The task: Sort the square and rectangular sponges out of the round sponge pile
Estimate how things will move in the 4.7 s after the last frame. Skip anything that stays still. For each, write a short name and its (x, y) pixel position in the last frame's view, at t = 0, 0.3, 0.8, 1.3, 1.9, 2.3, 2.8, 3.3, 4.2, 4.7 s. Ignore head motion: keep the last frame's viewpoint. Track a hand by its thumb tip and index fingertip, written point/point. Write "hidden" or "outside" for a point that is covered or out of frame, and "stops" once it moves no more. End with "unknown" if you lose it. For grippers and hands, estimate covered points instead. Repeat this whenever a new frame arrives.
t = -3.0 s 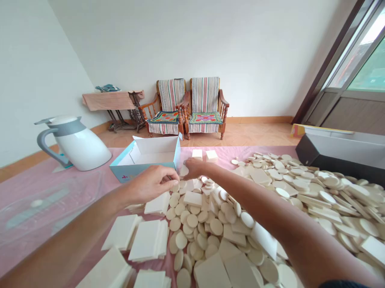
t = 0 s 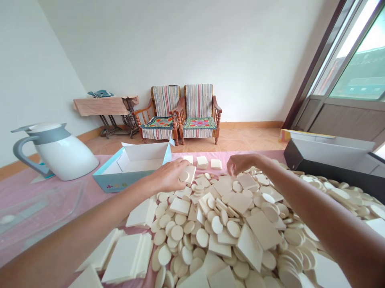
small cream square sponge: (189, 174) (201, 168) (215, 157) (215, 162) hidden hidden hidden hidden hidden hidden
small cream square sponge: hidden hidden hidden (229, 172) (216, 157) (215, 160) (215, 160) hidden hidden hidden
small cream square sponge: hidden hidden hidden (186, 179) (183, 173) (182, 170) (197, 182) (216, 158) (215, 159) hidden
small cream square sponge: hidden hidden hidden hidden hidden hidden hidden hidden (219, 185) (215, 159)
small cream square sponge: hidden hidden hidden hidden hidden hidden hidden hidden (179, 181) (185, 171)
left hand: (184, 183)/(191, 169) (201, 178)/(205, 158) (185, 169)/(190, 164) (182, 183)/(190, 173) (178, 179)/(184, 171) (176, 176)/(184, 169) (190, 186)/(202, 161) (177, 177)/(187, 171) (174, 185)/(183, 180) (180, 179)/(188, 168)
right hand: (237, 174)/(230, 175) (209, 175)/(199, 161) (218, 163)/(216, 154) (232, 177)/(225, 170) (217, 163)/(215, 155) (213, 160)/(209, 154) (205, 193)/(187, 177) (216, 165)/(216, 156) (227, 192)/(214, 182) (217, 163)/(214, 154)

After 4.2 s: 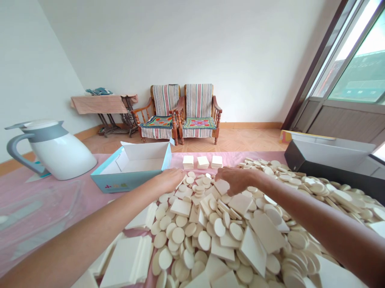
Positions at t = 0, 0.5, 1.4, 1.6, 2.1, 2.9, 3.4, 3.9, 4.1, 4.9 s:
small cream square sponge: (221, 186) (216, 159) (218, 158) (218, 158) hidden hidden hidden hidden hidden hidden
small cream square sponge: (180, 182) (186, 172) (201, 175) (205, 175) (204, 166) (217, 160) (217, 160) hidden hidden hidden
small cream square sponge: hidden (225, 183) (214, 170) (208, 174) (205, 165) (218, 158) stops
left hand: (175, 186)/(184, 181) (181, 180)/(189, 168) (202, 187)/(204, 169) (209, 188)/(210, 169) (195, 173)/(190, 159) (180, 185)/(190, 181) (185, 188)/(192, 180) (185, 185)/(189, 175) (187, 182)/(188, 171) (183, 212)/(195, 194)
right hand: (229, 194)/(215, 183) (218, 163)/(215, 155) (216, 179)/(212, 167) (210, 183)/(204, 170) (207, 176)/(203, 163) (222, 171)/(222, 170) (231, 187)/(229, 179) (237, 194)/(234, 193) (245, 204)/(238, 199) (274, 176)/(276, 173)

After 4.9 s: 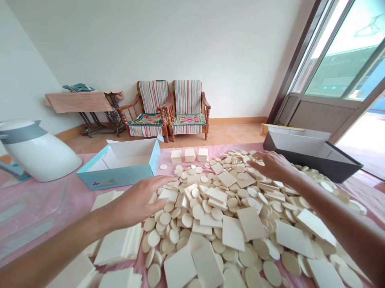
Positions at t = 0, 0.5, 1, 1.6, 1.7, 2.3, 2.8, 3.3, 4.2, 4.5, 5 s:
pile of round and square sponges: (235, 210) (235, 210) (237, 212) (238, 203) stops
bunch of small square sponges: hidden hidden hidden hidden hidden (264, 181) (261, 176) (260, 177) (254, 175) (255, 176) (262, 164)
right hand: (248, 164)/(251, 161) (229, 180)/(231, 166) (244, 226)/(234, 195) (278, 246)/(259, 217) (279, 228)/(265, 207) (269, 196)/(260, 182) (268, 173)/(262, 171) (258, 181)/(266, 175) (254, 183)/(258, 177) (253, 184)/(260, 179) (260, 172)/(259, 164)

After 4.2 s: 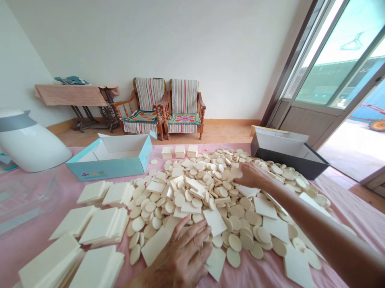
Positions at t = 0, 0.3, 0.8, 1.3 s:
bunch of small square sponges: (236, 171) (237, 171) (244, 161) (239, 170)
right hand: (236, 178)/(240, 173) (235, 179)/(242, 175) (241, 168)/(242, 161) (242, 176)/(232, 164)

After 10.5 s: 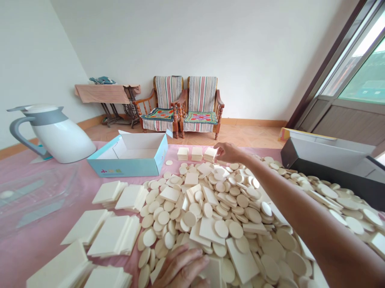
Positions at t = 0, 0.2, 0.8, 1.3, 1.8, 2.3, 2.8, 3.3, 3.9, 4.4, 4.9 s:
small cream square sponge: (191, 178) (191, 178) (191, 178) (191, 178) (191, 176) (186, 173) (198, 177) (206, 171) (212, 173) (233, 180) (224, 182)
bunch of small square sponges: hidden hidden (216, 178) (213, 195) (225, 181) (222, 195) (229, 187) (223, 179) (235, 189) (231, 181) (224, 185)
right hand: (217, 159)/(214, 152) (205, 170)/(204, 165) (214, 182)/(214, 177) (216, 205)/(207, 194) (221, 189)/(225, 179) (222, 206)/(226, 195) (227, 197)/(229, 185) (232, 180)/(228, 182) (240, 186)/(224, 179) (225, 194)/(230, 171) (218, 195)/(222, 175)

